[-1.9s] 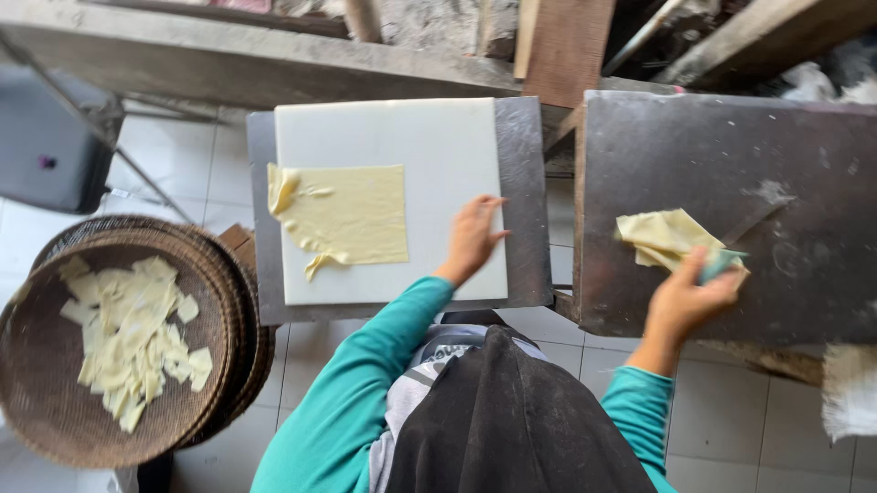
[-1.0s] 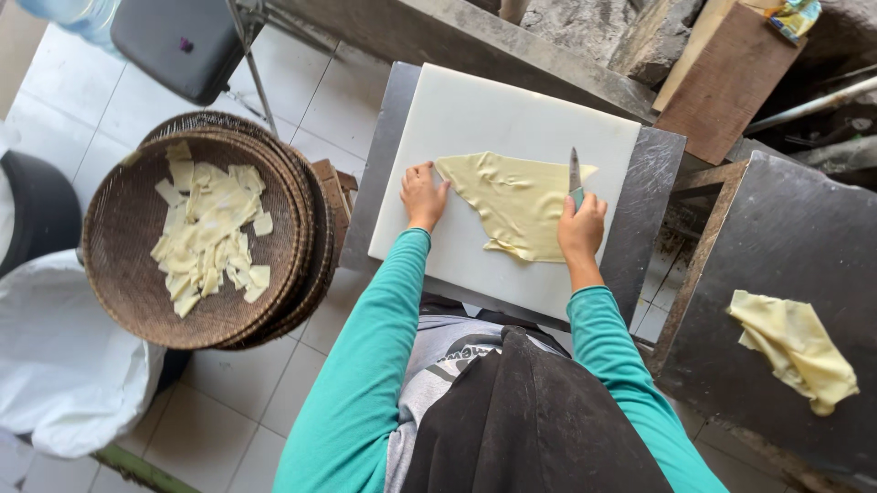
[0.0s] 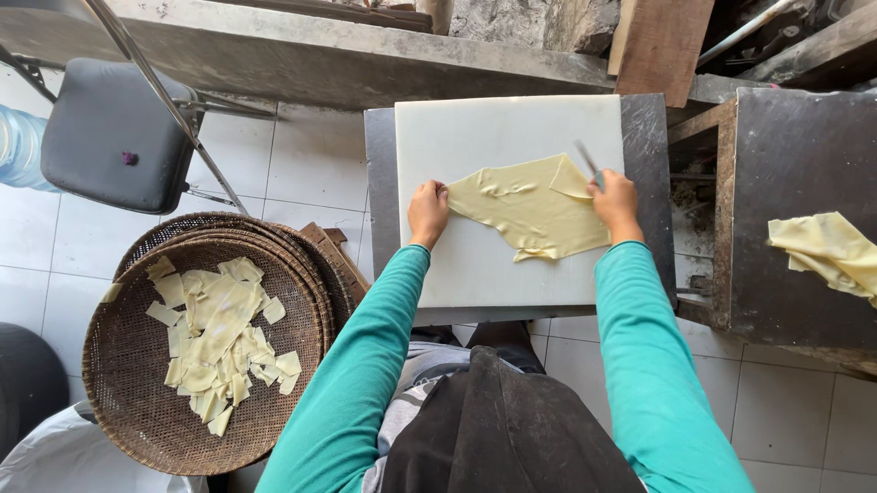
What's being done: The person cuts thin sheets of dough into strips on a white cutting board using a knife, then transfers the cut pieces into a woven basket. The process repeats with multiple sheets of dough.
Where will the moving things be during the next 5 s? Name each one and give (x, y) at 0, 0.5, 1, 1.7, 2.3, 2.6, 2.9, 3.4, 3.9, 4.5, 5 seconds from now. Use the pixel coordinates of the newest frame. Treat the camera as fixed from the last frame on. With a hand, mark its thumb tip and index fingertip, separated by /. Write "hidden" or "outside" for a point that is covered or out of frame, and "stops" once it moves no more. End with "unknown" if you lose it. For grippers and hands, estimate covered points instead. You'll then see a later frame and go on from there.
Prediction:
knife with teal handle: (592, 168) (650, 153) (493, 194) (589, 144) (600, 148) (604, 195) (612, 203) (624, 213) (608, 143) (515, 176) (568, 171)
thin dough sheet: (528, 207) (538, 205) (555, 203) (551, 197) (543, 189) (550, 195) (550, 195) (550, 195) (552, 189) (578, 170) (578, 170)
small triangular dough piece: hidden hidden hidden (445, 174) (432, 178) (427, 179) (452, 179) (452, 175) (443, 174) stops
left hand: (446, 190)/(443, 188) (446, 188)/(443, 186) (465, 201)/(467, 177) (471, 192)/(458, 173) (475, 206)/(461, 176) (453, 179)/(442, 154) (435, 186)/(428, 167) (432, 178)/(425, 172) (480, 173)/(471, 153) (489, 198)/(480, 154) (488, 215)/(479, 166)
right hand: (583, 184)/(596, 177) (624, 165)/(634, 162) (498, 233)/(498, 203) (577, 168)/(584, 149) (589, 170)/(607, 160) (591, 216)/(608, 202) (601, 223)/(613, 221) (604, 230)/(616, 231) (597, 164)/(614, 154) (550, 187)/(527, 174) (611, 177)/(573, 170)

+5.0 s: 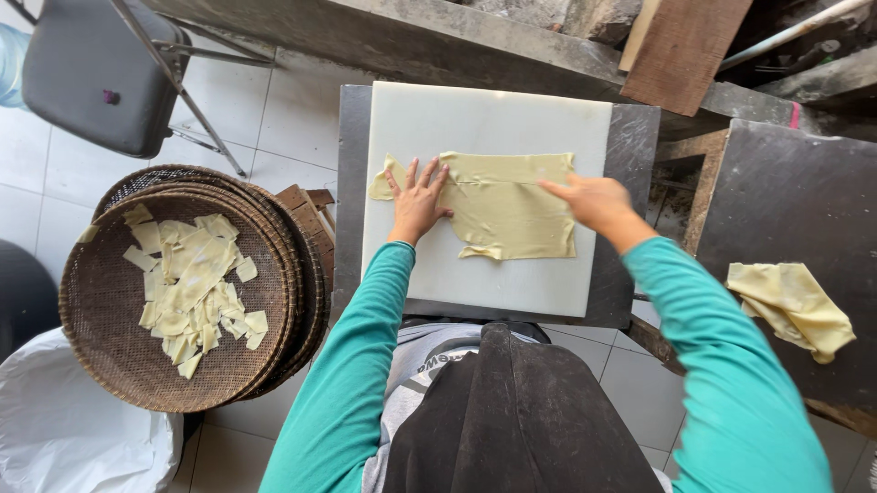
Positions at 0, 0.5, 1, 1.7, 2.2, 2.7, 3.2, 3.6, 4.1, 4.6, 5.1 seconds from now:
knife with teal handle: (534, 183) (462, 212) (591, 211) (507, 295) (516, 294) (540, 216) (553, 217) (561, 211) (524, 149) (540, 275) (609, 249)
left hand: (452, 217)/(447, 166) (468, 236)/(451, 171) (470, 220)/(449, 168) (477, 201)/(465, 169) (481, 289)/(478, 270) (470, 264)/(465, 249) (490, 247)/(489, 237) (487, 216)/(491, 201) (512, 191)/(505, 157) (518, 191)/(507, 157) (384, 235)/(359, 232)
right hand: (576, 196)/(540, 183) (503, 220)/(471, 211) (609, 235)/(595, 209) (508, 334)/(511, 299) (514, 309)/(521, 287) (543, 234)/(550, 222) (550, 232)/(555, 225) (557, 224)/(562, 218) (525, 171)/(530, 148) (540, 304)/(548, 277) (597, 257)/(598, 255)

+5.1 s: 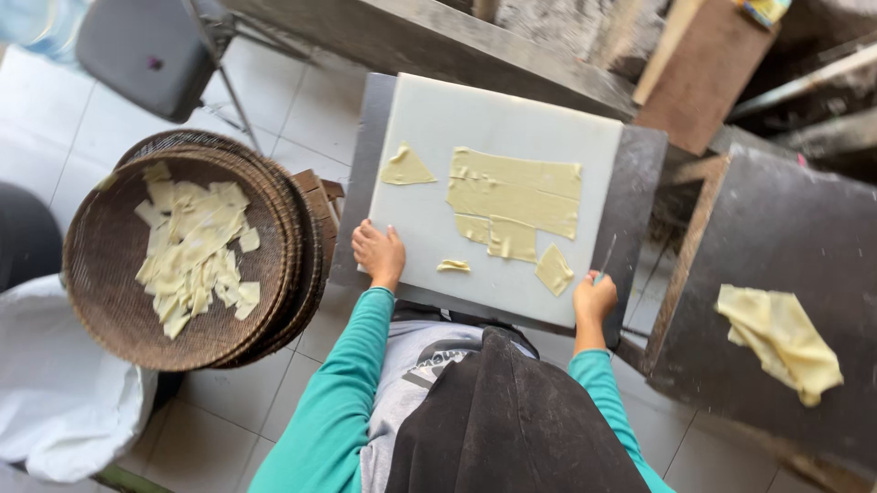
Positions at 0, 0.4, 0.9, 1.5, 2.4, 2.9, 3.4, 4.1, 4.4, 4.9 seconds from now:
knife with teal handle: (603, 267) (615, 260) (312, 145) (367, 173) (613, 227) (830, 276) (678, 186) (593, 186) (571, 160) hidden
white cutting board: (491, 200) (471, 223) (234, 279) (262, 292) (469, 184) (479, 194) stops
thin dough sheet: (513, 200) (479, 226) (172, 289) hidden hidden hidden hidden hidden hidden hidden
squarish thin dough sheet: (781, 338) (781, 338) hidden hidden (782, 303) (751, 266) (595, 234) (553, 199) (546, 184) (564, 170)
small triangular dough piece: (406, 168) (366, 196) (161, 358) hidden hidden hidden hidden hidden hidden hidden
left hand: (386, 225)/(363, 220) (356, 236)/(360, 245) (209, 376)/(220, 371) (232, 390)/(242, 381) (360, 229)/(347, 209) (581, 229)/(588, 173) (617, 174)/(617, 171) (568, 121)/(582, 107) (547, 154)/(560, 141) (521, 132)/(531, 132)
right hand: (590, 273)/(592, 272) (595, 260)/(592, 256) (314, 161)/(326, 168) (366, 196)/(371, 199) (726, 291)/(750, 279) (782, 265)/(784, 261) (642, 184)/(659, 174) (547, 177)/(581, 161) (548, 164)/(556, 156) (583, 195)/(584, 193)

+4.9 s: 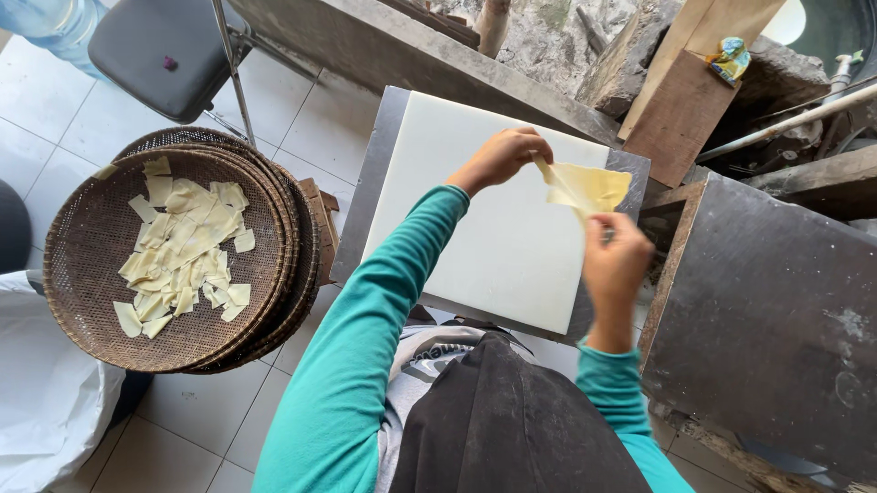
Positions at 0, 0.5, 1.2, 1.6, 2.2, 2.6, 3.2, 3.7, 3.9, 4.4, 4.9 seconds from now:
knife with teal handle: hidden hidden hidden (555, 271) (559, 198) (476, 201) (609, 252) (499, 228) (583, 275) (496, 177) (522, 228)
squarish thin dough sheet: (586, 189) (503, 204) (511, 230) (501, 245) (494, 237) (507, 217) stops
left hand: (534, 158)/(543, 159) (441, 211)/(426, 199) (472, 194)/(460, 181) (472, 198)/(465, 189) (460, 188)/(460, 178) (464, 227)/(468, 177) (468, 229)/(464, 171) (451, 246)/(466, 187) (455, 239)/(463, 185) (477, 206)/(485, 180) (493, 213)/(497, 183)
right hand: (589, 218)/(590, 216) (535, 238)/(553, 236) (544, 258)/(565, 254) (538, 262)/(557, 258) (546, 210)/(556, 201) (507, 214)/(483, 199) (619, 262)/(600, 240) (535, 248)/(513, 232) (587, 286)/(578, 265) (493, 198)/(502, 180) (516, 244)/(523, 225)

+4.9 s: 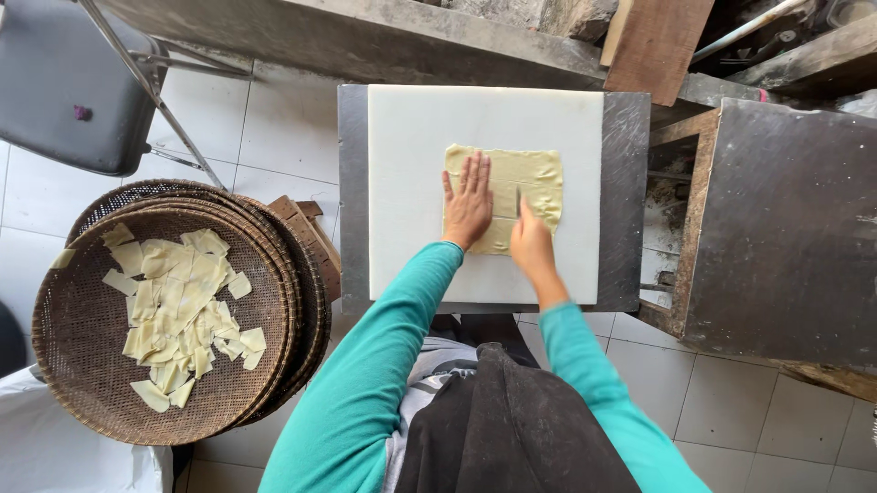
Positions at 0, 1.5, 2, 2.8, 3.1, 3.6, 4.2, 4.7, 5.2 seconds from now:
knife with teal handle: (519, 203) (527, 282) (781, 265) hidden hidden hidden (749, 263) stops
white cutting board: (485, 194) (485, 194) (487, 212) (447, 248) (262, 315) (262, 345) (445, 244) (436, 178) (436, 178)
squarish thin dough sheet: (504, 200) (504, 200) (504, 200) (449, 249) (254, 305) (135, 383) hidden hidden hidden
left hand: (485, 192)/(482, 159) (526, 200)/(526, 170) (394, 248)/(366, 236) (332, 320)/(343, 326) (227, 443)/(251, 437) (257, 477)/(268, 473) (320, 300)/(323, 295) (297, 320)/(287, 311) (738, 224)/(763, 213)
right hand: (517, 221)/(520, 199) (521, 315)/(528, 281) (753, 281)/(777, 263) (560, 249)/(555, 251) (341, 218)/(353, 222) (304, 226)/(321, 220) (553, 289)/(561, 286) (686, 352)/(694, 340) outside

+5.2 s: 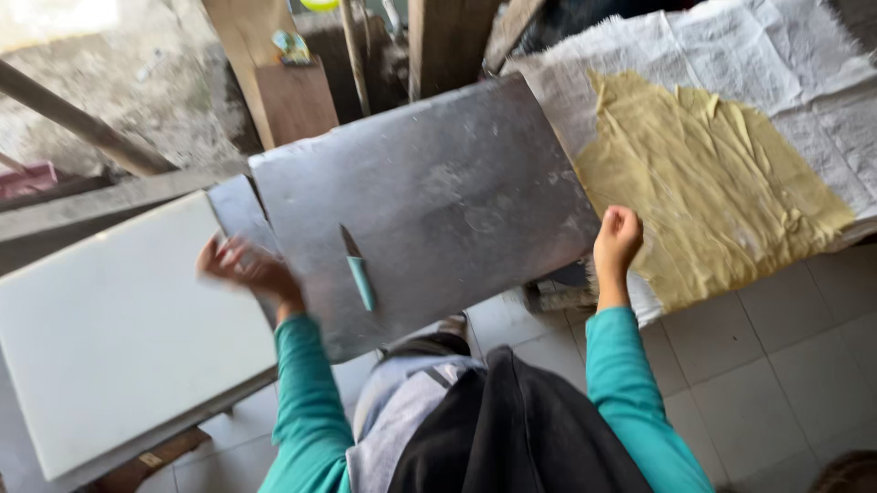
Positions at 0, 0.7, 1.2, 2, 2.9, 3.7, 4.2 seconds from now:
long thin dough sheet: (692, 185) (692, 185) (718, 205) (744, 127) (859, 208) (394, 305) (93, 326)
left hand: (240, 259)/(230, 247) (572, 258)/(572, 248) (616, 211)/(617, 203) (714, 153)/(718, 134) outside (215, 318)/(257, 283) (10, 382)/(38, 354)
right hand: (607, 214)/(610, 212) (600, 139)/(621, 134) (609, 136)/(619, 134) (756, 127)/(758, 120) (783, 277)/(776, 258) (558, 216)/(542, 186) (262, 204)/(245, 180)

